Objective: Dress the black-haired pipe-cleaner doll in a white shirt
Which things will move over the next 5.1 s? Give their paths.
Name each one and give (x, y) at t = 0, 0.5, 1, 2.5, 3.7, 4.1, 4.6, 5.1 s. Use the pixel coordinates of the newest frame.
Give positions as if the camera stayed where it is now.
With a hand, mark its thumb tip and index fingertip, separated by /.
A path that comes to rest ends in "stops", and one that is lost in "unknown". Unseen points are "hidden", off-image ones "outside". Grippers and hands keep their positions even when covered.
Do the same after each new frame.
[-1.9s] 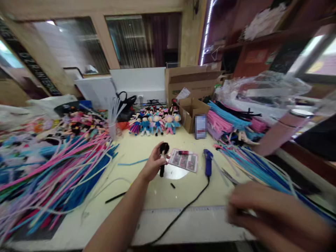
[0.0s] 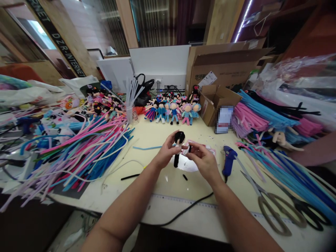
black-haired pipe-cleaner doll in white shirt: (178, 148) (182, 150) (184, 152) (188, 151) (188, 154) stops
left hand: (182, 149)/(179, 132) (187, 154)/(183, 134) (190, 156)/(186, 136) (193, 161)/(187, 136) (194, 162)/(191, 138) (193, 163)/(191, 139) stops
right hand: (187, 153)/(188, 144) (193, 152)/(192, 151) (193, 151)/(190, 151) (195, 148)/(197, 146) (201, 147)/(197, 140) (196, 149)/(195, 141) (201, 147)/(199, 139) (196, 150)/(194, 143)

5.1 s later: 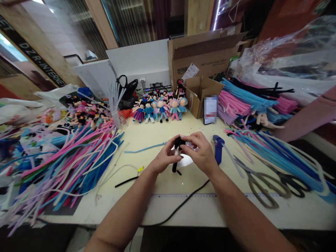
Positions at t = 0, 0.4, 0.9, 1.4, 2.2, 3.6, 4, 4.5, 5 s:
left hand: (182, 158)/(180, 136) (181, 157)/(180, 135) (182, 158)/(181, 137) (174, 148)/(178, 137) (179, 152)/(180, 139) (181, 155)/(177, 137) (179, 153)/(176, 136) stops
right hand: (183, 145)/(181, 139) (184, 144)/(182, 137) (181, 147)/(180, 140) (188, 139)/(189, 143) (182, 147)/(183, 139) (182, 145)/(182, 137) (187, 141)/(185, 133) (189, 143)/(180, 137) (190, 143)/(181, 135)

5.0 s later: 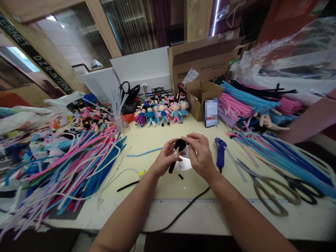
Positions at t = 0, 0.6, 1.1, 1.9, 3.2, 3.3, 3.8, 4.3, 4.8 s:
left hand: (179, 156)/(179, 141) (179, 156)/(178, 140) (179, 157)/(178, 140) (171, 156)/(176, 140) (179, 158)/(178, 140) (179, 158)/(178, 140) (180, 158)/(178, 140) (180, 156)/(177, 140) (182, 159)/(179, 141)
right hand: (191, 146)/(181, 139) (188, 146)/(182, 139) (182, 149)/(184, 139) (189, 145)/(190, 134) (182, 150)/(182, 141) stops

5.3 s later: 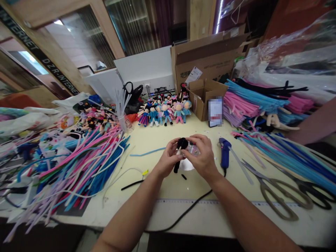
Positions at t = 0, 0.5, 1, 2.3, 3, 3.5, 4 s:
black-haired pipe-cleaner doll in white shirt: (179, 154) (180, 154) (179, 154) (166, 158) (154, 240) outside (102, 221)
left hand: (184, 157)/(181, 140) (185, 158)/(181, 140) (183, 155)/(180, 140) (158, 145)/(176, 142) (138, 220)/(165, 199) outside (69, 218)/(94, 197)
right hand: (185, 149)/(186, 140) (186, 148)/(186, 142) (188, 145)/(188, 136) (185, 154)/(185, 149) (224, 229)/(213, 219) unknown

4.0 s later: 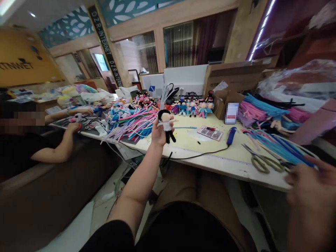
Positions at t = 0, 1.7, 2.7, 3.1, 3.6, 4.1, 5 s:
black-haired pipe-cleaner doll in white shirt: (166, 125) (91, 124) (142, 132) (152, 126) (188, 115) (193, 122) (199, 121)
light blue pipe cleaner: (185, 127) (185, 127) (168, 114) hidden hidden hidden hidden
left hand: (157, 118)/(168, 113) (82, 120)/(97, 112) (137, 125)/(145, 126) (146, 119)/(156, 121) (180, 107)/(192, 109) (187, 113)/(196, 117) (200, 120)/(201, 117)
right hand: (291, 159)/(299, 154) (164, 124)/(162, 119) (170, 115)/(169, 117) (173, 128)/(171, 129) (202, 125)/(199, 126) (203, 121)/(201, 122) (202, 120)/(204, 115)

